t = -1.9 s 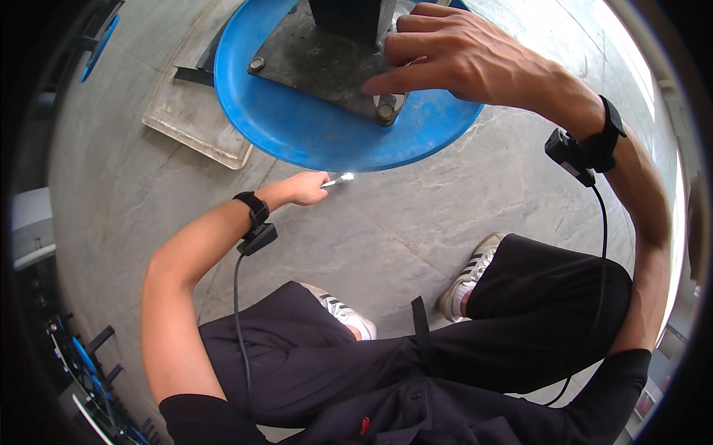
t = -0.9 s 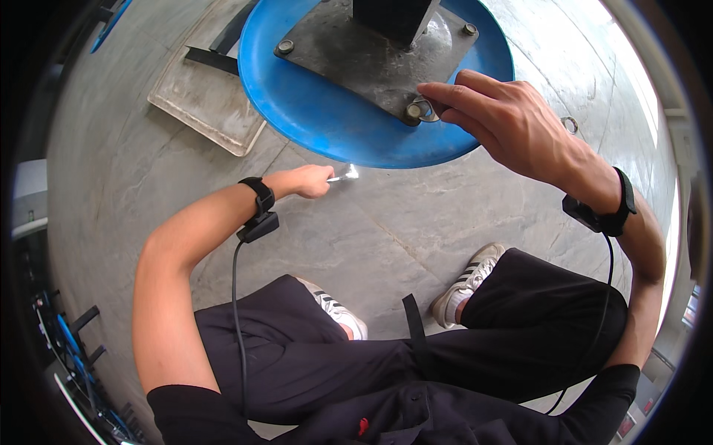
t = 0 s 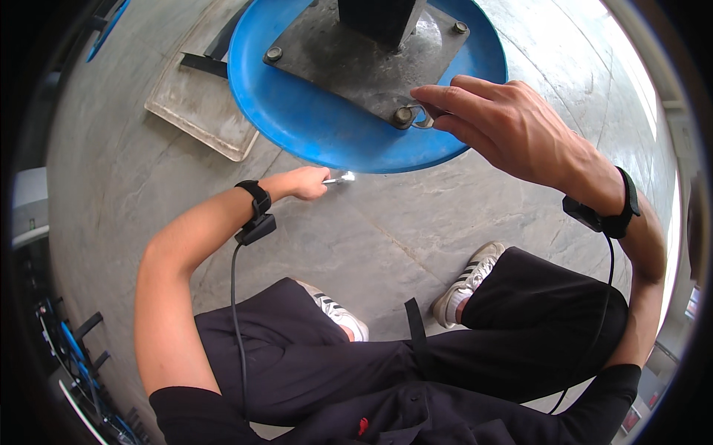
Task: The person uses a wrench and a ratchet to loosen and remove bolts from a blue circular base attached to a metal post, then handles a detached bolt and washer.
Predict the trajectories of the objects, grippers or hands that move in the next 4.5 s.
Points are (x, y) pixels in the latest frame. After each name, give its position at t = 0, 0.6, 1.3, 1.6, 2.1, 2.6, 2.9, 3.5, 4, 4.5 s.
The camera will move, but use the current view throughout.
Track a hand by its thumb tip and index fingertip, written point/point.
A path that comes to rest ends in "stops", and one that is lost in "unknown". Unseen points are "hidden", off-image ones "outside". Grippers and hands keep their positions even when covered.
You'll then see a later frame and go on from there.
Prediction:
silver combination wrench: (429, 117) (422, 113) (432, 56) (486, 72) (461, 94) (454, 99) (448, 86) (444, 105) (413, 59) (460, 60)
ratchet with black grip: (326, 181) (326, 183) (327, 183) (324, 185) (335, 199) (331, 158) (293, 140) (308, 120) stops
steel hex bolt: (403, 116) (403, 115) (404, 117) (406, 115) (402, 107) (400, 111) (394, 110) (397, 105) (395, 111) (390, 109)
left hand: (323, 190)/(326, 185) (325, 192)/(326, 185) (323, 195)/(324, 185) (323, 195)/(324, 186) (345, 217)/(343, 210) (324, 163)/(332, 147) (297, 145)/(301, 129) (322, 137)/(323, 114) (315, 140)/(321, 119) (313, 133)/(328, 119)
right hand: (441, 132)/(424, 105) (432, 126)/(420, 100) (416, 112)/(377, 87) (439, 115)/(436, 96) (449, 111)/(443, 96) (443, 112)/(440, 96) (446, 94)/(442, 81) (438, 113)/(430, 97) (411, 79)/(390, 76) (429, 87)/(411, 74)

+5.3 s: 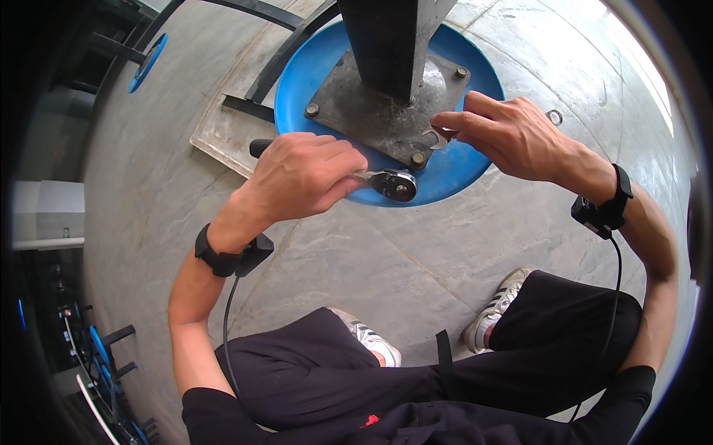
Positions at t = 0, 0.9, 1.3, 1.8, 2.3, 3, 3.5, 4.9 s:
silver combination wrench: (457, 133) (462, 133) (452, 94) (464, 153) (456, 138) (456, 154) (476, 152) (462, 159)
ratchet with black grip: (340, 170) (344, 168) (342, 172) (345, 169) (348, 167) (348, 166) (362, 162) (350, 171)
left hand: (353, 178)/(353, 170) (351, 178)/(354, 169) (353, 178)/(356, 169) (358, 177)/(360, 169) (361, 182)/(362, 166) (371, 178)/(367, 163) (376, 178)/(370, 163) (380, 187)/(368, 168)
right hand: (461, 140)/(443, 126) (449, 138)/(427, 130) (447, 118)/(427, 113) (459, 161)/(440, 140) (436, 161)/(435, 138) (446, 163)/(432, 151) (453, 155)/(433, 145) (442, 165)/(437, 161)

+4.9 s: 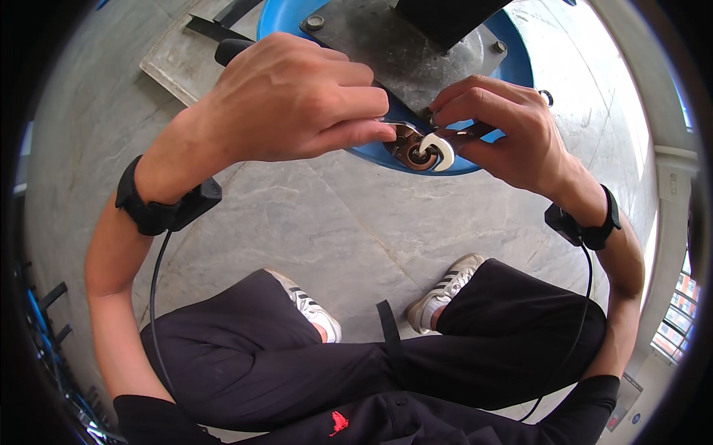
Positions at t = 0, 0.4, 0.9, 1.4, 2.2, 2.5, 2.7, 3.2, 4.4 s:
silver combination wrench: (477, 131) (502, 134) (489, 132) (492, 121) (487, 125) (498, 120) (516, 105) (539, 82) (538, 101)
steel hex bolt: (431, 115) (453, 119) (470, 134) (479, 138) stops
left hand: (374, 137)/(363, 110) (370, 137)/(360, 111) (368, 136)/(354, 113) (376, 139)/(381, 109) (380, 147)/(369, 114) (380, 144)/(364, 112) (384, 141)/(360, 109) (384, 140)/(355, 109) (380, 138)/(347, 106)
right hand: (449, 131)/(449, 125) (472, 131)/(470, 114) (477, 137)/(464, 128) (473, 137)/(473, 127) (468, 129)/(470, 124) (483, 118)/(479, 113) (502, 100)/(497, 86) (527, 80)/(523, 66) (550, 117)/(532, 124)

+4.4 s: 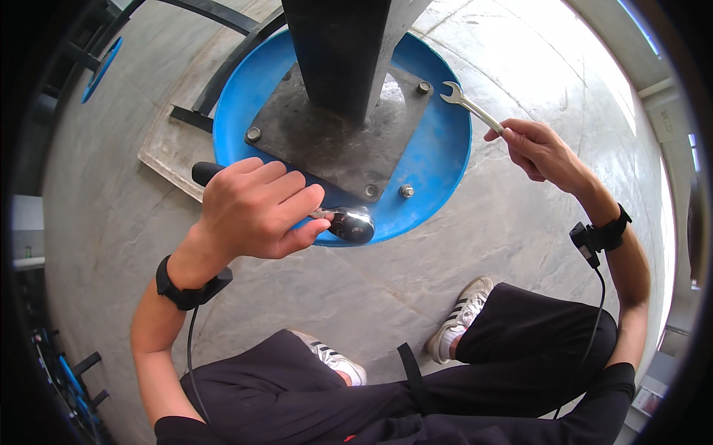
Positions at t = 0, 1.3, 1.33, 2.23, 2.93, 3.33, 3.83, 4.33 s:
silver combination wrench: (488, 119) (472, 96) (473, 94) (473, 113) (465, 107) (453, 79) (479, 67) (467, 110)
ratchet with black grip: (290, 205) (286, 212) (287, 211) (284, 217) stops
left hand: (331, 220)/(303, 198) (326, 225)/(302, 205) (325, 225)/(301, 206) (317, 231)/(296, 209) (317, 232)/(297, 210) (314, 230)/(295, 208) stops
right hand: (502, 131)/(490, 143) (489, 103)/(485, 99) (488, 101)/(484, 95) (491, 128)/(488, 117) (483, 126)/(480, 115) (468, 81)/(461, 71) (490, 77)/(487, 71) (484, 129)/(464, 105)

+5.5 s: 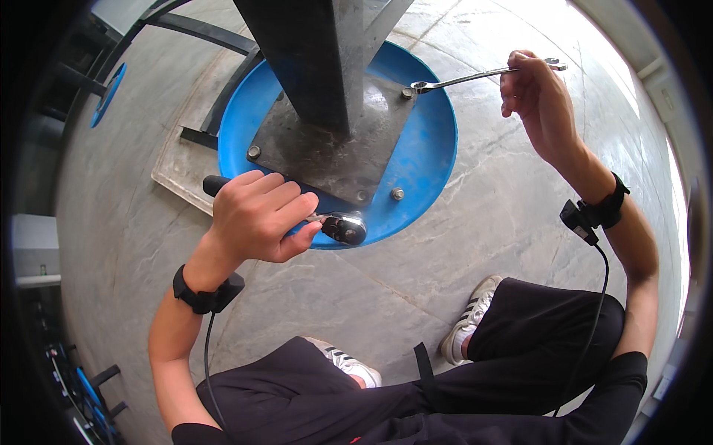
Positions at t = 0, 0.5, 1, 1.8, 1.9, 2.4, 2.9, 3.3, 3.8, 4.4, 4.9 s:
silver combination wrench: (488, 75) (473, 104) (468, 100) (465, 116) (465, 117) (468, 120) (462, 131) (460, 82) (405, 51) (379, 85) (378, 83)
right hand: (522, 59)/(507, 64) (530, 103)/(486, 104) (516, 109)/(491, 103) (512, 134)/(498, 140) (510, 139)/(499, 151) (515, 138)/(507, 166) (504, 147)/(492, 168) (493, 62)/(492, 72) (396, 17)/(393, 25) (370, 72)/(356, 65) (355, 76)/(363, 70)

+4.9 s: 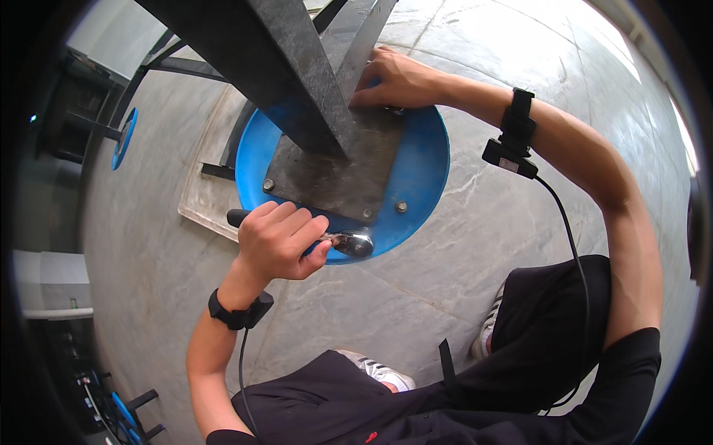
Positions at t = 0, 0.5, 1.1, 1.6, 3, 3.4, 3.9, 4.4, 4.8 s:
silver combination wrench: (373, 105) (368, 105) (360, 105) (376, 85) (408, 193) (417, 165) (440, 140) (431, 139) (445, 116)
left hand: (330, 237)/(318, 229) (330, 237)/(318, 228) (329, 237)/(320, 226) (329, 238)/(325, 227) (419, 168)/(423, 177) (434, 155)/(437, 166) (446, 199)/(447, 191) (432, 179)/(432, 150) (451, 186)/(451, 143)
right hand: (351, 103)/(358, 94) (340, 98)/(344, 88) (381, 115)/(378, 97) (407, 71)/(396, 70) (435, 126)/(422, 119) (464, 169)/(453, 157) (474, 155)/(457, 139) (459, 166)/(436, 144) (469, 96)/(471, 88)

